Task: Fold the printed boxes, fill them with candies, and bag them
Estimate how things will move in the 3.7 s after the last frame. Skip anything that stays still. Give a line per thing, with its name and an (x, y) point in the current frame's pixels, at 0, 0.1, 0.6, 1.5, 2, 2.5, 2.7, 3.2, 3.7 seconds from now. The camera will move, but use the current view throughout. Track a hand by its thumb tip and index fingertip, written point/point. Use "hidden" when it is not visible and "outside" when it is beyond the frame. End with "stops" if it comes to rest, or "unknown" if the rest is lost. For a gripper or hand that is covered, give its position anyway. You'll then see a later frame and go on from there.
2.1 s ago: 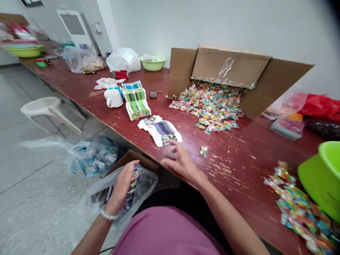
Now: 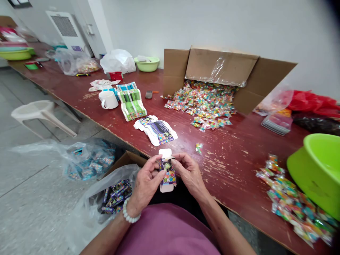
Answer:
purple printed candy box: (167, 172) (167, 175) (165, 178) (162, 182) (162, 196) (145, 186) (153, 178) (160, 178) (158, 183)
small colorful wrapped candy: (199, 148) (199, 148) (199, 148) (199, 148) (199, 150) (193, 149) (175, 155) (162, 169) hidden
left hand: (169, 172)/(163, 158) (169, 173)/(165, 162) (166, 168)/(166, 160) (162, 161)/(173, 162) (166, 191)/(165, 181) (149, 191)/(154, 184) (156, 181)/(158, 172) (165, 184)/(167, 170) (155, 162)/(168, 171)
right hand: (173, 161)/(173, 159) (173, 161)/(173, 164) (170, 163)/(170, 164) (166, 173)/(165, 170) (197, 153)/(199, 149) (191, 147)/(196, 141) (177, 151)/(177, 149) (168, 166)/(166, 168) (166, 171)/(165, 174)

